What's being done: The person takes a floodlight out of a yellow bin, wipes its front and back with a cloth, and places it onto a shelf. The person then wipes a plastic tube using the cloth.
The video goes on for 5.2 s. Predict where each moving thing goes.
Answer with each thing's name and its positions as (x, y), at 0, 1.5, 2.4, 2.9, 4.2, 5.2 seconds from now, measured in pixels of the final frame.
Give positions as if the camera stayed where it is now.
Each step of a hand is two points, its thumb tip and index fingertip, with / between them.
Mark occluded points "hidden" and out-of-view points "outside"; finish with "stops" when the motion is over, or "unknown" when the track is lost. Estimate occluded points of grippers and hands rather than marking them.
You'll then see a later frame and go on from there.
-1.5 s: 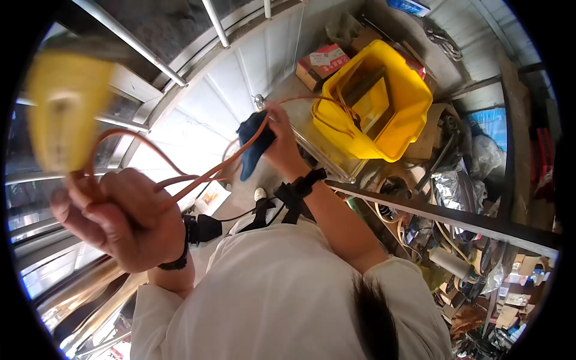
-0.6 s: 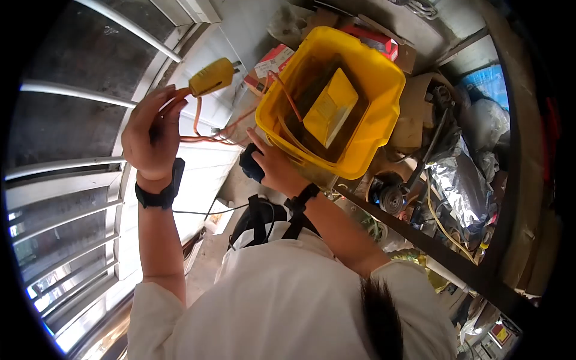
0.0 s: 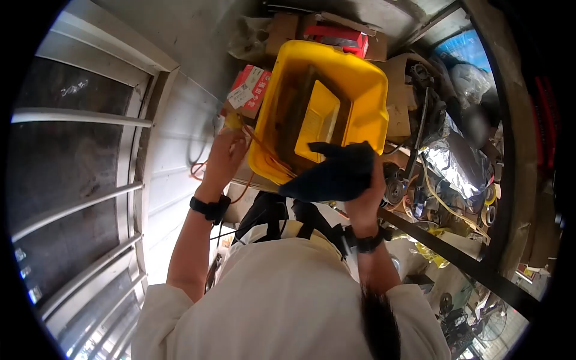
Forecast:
black LED floodlight: (317, 120) (328, 124) (201, 73) (256, 141) (254, 147) (249, 148)
dark blue cloth: (333, 174) (383, 176) (400, 176) (407, 187) (246, 129) (214, 159)
orange power cord with yellow plug: (229, 157) (247, 195) stops
left hand: (243, 142)/(242, 137) (338, 113)/(320, 98) (145, 127)/(130, 111) (217, 170)/(220, 163) (207, 178)/(199, 160) (216, 193)/(206, 162)
right hand: (341, 169)/(360, 147) (387, 177)/(404, 167) (412, 180)/(425, 167) (405, 197)/(430, 183) (243, 117)/(230, 73) (238, 165)/(198, 141)

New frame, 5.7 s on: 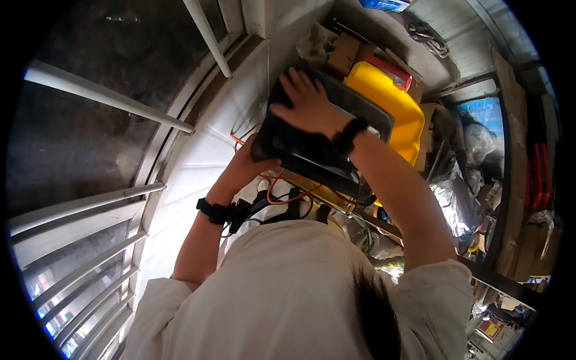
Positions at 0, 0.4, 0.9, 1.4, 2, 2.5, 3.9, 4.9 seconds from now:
black LED floodlight: (322, 137) (324, 133) (327, 134) stops
dark blue cloth: (297, 126) (294, 122) (304, 117) (319, 132) (312, 138) (335, 135) (348, 152) (344, 149)
left hand: (278, 163)/(271, 136) (284, 169)/(273, 141) (286, 171)/(274, 140) (289, 171)/(276, 140) stops
right hand: (276, 106)/(285, 77) (274, 103)/(280, 73) (287, 86)/(303, 65) (300, 107)/(321, 85) (299, 123)/(319, 93) (342, 115)/(363, 94) (371, 155)/(386, 132) (383, 145)/(384, 124)

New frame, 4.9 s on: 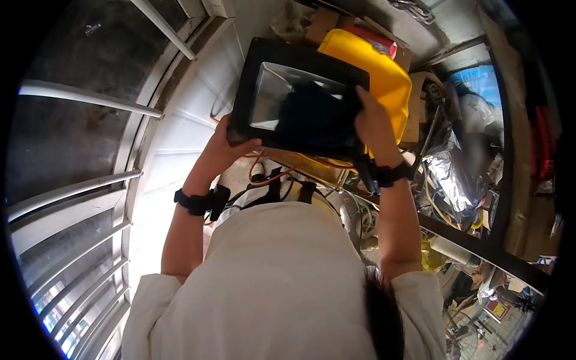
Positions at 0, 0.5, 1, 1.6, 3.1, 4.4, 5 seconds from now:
black LED floodlight: (300, 99) (294, 91) (295, 98) (298, 101) (309, 107) (314, 102) (307, 129)
dark blue cloth: (319, 117) (329, 104) (303, 119) (312, 120) (375, 138) (390, 147) (436, 165)
left hand: (259, 141)/(242, 117) (237, 160)/(236, 124) (234, 159)/(238, 141) (232, 153)/(237, 127) (245, 90)/(243, 82) (242, 128)/(211, 59) (258, 151)/(230, 69)
right hand: (362, 110)/(361, 86) (270, 127)/(246, 97) (242, 157)/(220, 136) (267, 164)/(244, 146) (377, 122)/(370, 118) (377, 145)/(381, 132) (435, 181)/(453, 153)

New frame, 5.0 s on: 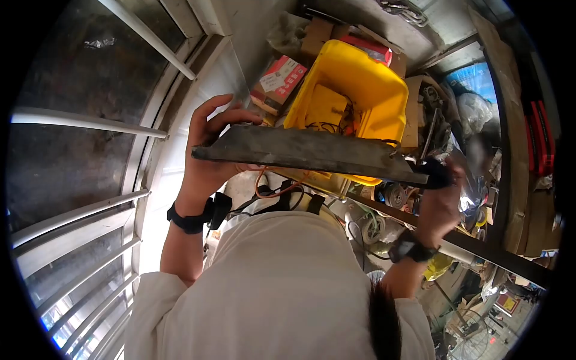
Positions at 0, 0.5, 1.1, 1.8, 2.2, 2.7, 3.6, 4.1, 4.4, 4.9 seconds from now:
black LED floodlight: (308, 150) (322, 154) (337, 150) (336, 163) (345, 172) (329, 172) (342, 172) (341, 171) (338, 171) (324, 149)
dark blue cloth: (434, 173) (211, 157) (287, 152) (401, 167) (417, 174) (358, 180) (367, 184) (357, 182) (361, 186) (343, 181)
left hand: (263, 172)/(231, 95) (277, 160)/(285, 137) (283, 169)/(278, 129) (282, 179)/(279, 147) (304, 186)/(309, 157) (318, 201)/(322, 158) (325, 194)/(342, 158) (326, 199)/(337, 164) (324, 197)/(338, 164) (272, 180)/(259, 135)
right hand: (433, 188)/(450, 160) (232, 203)/(212, 177) (299, 188)/(289, 181) (418, 167)/(419, 160) (430, 180)/(445, 173) (375, 218)/(367, 191) (383, 199)/(380, 191) (371, 201)/(369, 194) (376, 201)/(374, 194) (351, 194)/(349, 185)

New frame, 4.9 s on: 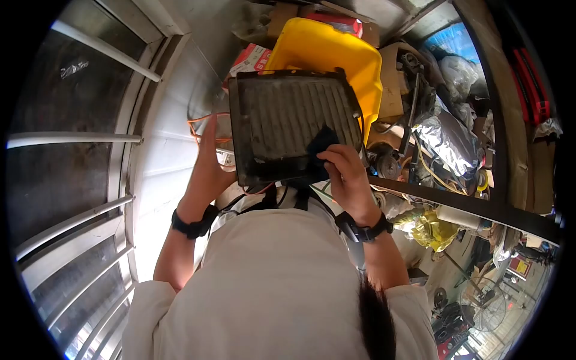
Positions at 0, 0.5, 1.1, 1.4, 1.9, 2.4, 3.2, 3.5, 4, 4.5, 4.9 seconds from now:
black LED floodlight: (293, 124) (289, 116) (268, 119) (270, 116) (273, 116) (274, 113) (271, 110) (269, 109) (270, 110) (270, 113) (273, 109)
dark blue cloth: (319, 153) (331, 155) (294, 150) (291, 149) (286, 157) (290, 158) (301, 138) (284, 132) (293, 145) (286, 152) (273, 166)
left hand: (246, 165)/(224, 120) (247, 179)/(242, 140) (254, 173)/(239, 137) (253, 174)/(239, 138) (253, 174)/(239, 136) (254, 174)/(238, 135) (250, 168)/(233, 129) stops
right hand: (330, 166)/(325, 156) (370, 152)/(370, 141) (251, 90)/(249, 79) (249, 112)/(250, 105) (250, 124)/(251, 120) (249, 124)/(254, 122) (254, 146)/(250, 141) (264, 85)/(264, 78) (257, 92)/(259, 89) (259, 105)/(258, 98) (267, 153)/(263, 145)

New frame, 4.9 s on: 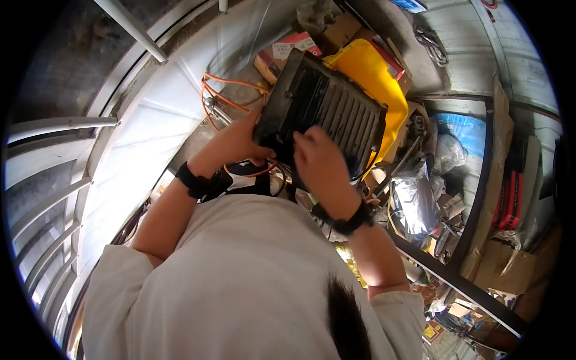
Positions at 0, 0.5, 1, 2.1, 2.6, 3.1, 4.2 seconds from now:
dark blue cloth: (297, 164) (313, 145) (310, 147) (335, 164) (318, 147) (312, 162) (319, 146)
right hand: (298, 149)/(297, 139) (330, 74)/(332, 73) (325, 77)/(329, 81) (374, 136)/(376, 126) (331, 92)/(333, 90) (323, 121)/(323, 114) (341, 87)/(341, 83)

